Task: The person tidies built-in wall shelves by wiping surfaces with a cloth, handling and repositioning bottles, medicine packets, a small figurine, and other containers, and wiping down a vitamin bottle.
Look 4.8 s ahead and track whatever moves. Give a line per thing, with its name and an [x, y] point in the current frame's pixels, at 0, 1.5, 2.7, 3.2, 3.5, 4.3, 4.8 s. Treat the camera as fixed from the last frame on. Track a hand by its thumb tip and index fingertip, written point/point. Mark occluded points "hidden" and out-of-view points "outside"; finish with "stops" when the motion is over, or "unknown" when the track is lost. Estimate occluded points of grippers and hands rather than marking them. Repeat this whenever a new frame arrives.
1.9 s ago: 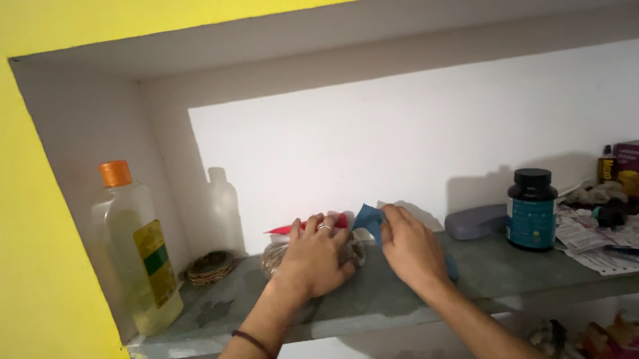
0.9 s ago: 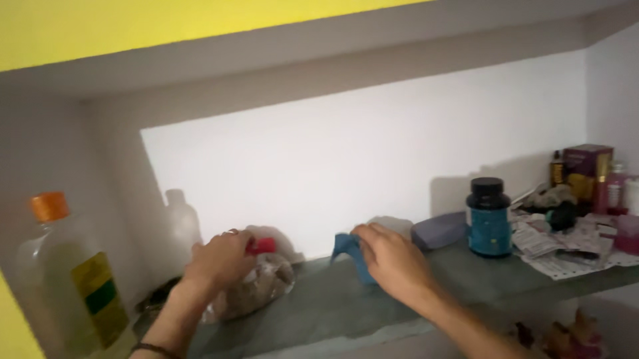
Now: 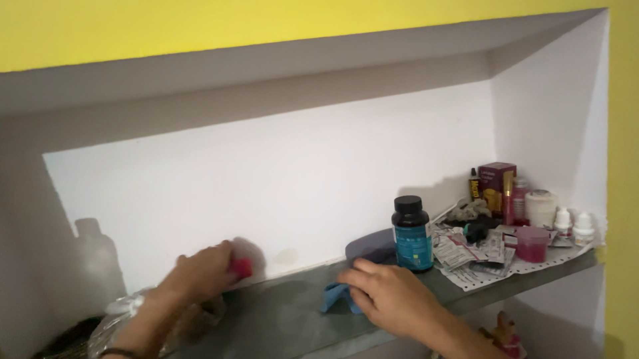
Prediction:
blue cloth: [339, 297] outside outside outside [521, 320] [449, 292] [431, 260]
red comb: [232, 269] [304, 262] stops
small plastic box with pink pattern: hidden outside outside [494, 314] [457, 278] [408, 261] [408, 260]
left hand: [239, 271]/[230, 259] outside outside [448, 306]/[471, 299] [420, 266]/[429, 262] [388, 261]/[382, 250] [386, 260]/[379, 245]
right hand: [353, 291]/[342, 280] outside outside [568, 315]/[559, 286] [512, 272]/[504, 250] [424, 258]/[419, 242] [417, 229]/[425, 210]

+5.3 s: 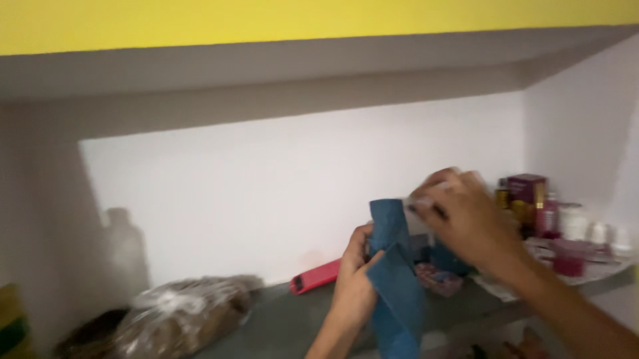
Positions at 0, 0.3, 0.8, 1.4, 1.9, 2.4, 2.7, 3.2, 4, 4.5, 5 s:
blue cloth: [395, 284] [350, 314] outside outside outside outside outside outside outside outside outside
dark vitamin bottle with teal label: [446, 244] [461, 235] [252, 270] [67, 348] [79, 346] stops
colorful figurine: [519, 349] [519, 349] [519, 349] [519, 349] [519, 349] [519, 349] [519, 349] [519, 349] outside outside outside
left hand: [388, 251]/[386, 226] [343, 279]/[346, 259] outside/[138, 339] outside outside outside outside outside outside/[485, 339] outside/[443, 355] outside
right hand: [417, 215]/[419, 200] [450, 233]/[445, 193] [241, 286]/[225, 226] outside/[42, 319] outside outside outside outside [584, 349]/[565, 325] outside/[512, 354] outside

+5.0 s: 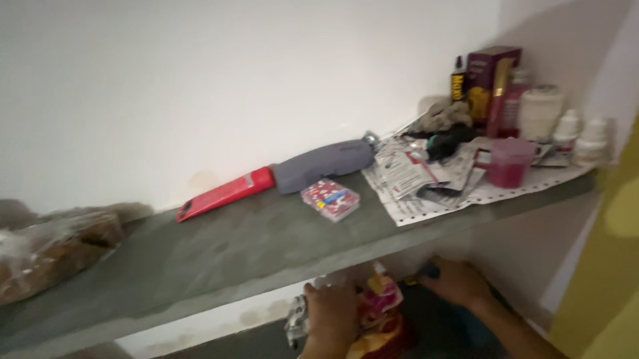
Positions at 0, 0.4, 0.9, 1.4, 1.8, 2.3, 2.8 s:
blue cloth: [467, 321] [491, 331] [528, 346] outside outside [386, 309] [360, 322]
colorful figurine: [369, 319] [357, 324] [367, 298] [367, 298] [367, 298] [344, 346] [336, 350]
left hand: [349, 310]/[347, 286] [345, 307]/[340, 289] [411, 298]/[415, 250] outside outside [324, 290]/[308, 268] [325, 332]/[316, 315]
right hand: [425, 278]/[432, 265] [429, 296]/[427, 282] [483, 314]/[489, 303] outside outside [365, 276]/[359, 253] [352, 277]/[351, 257]

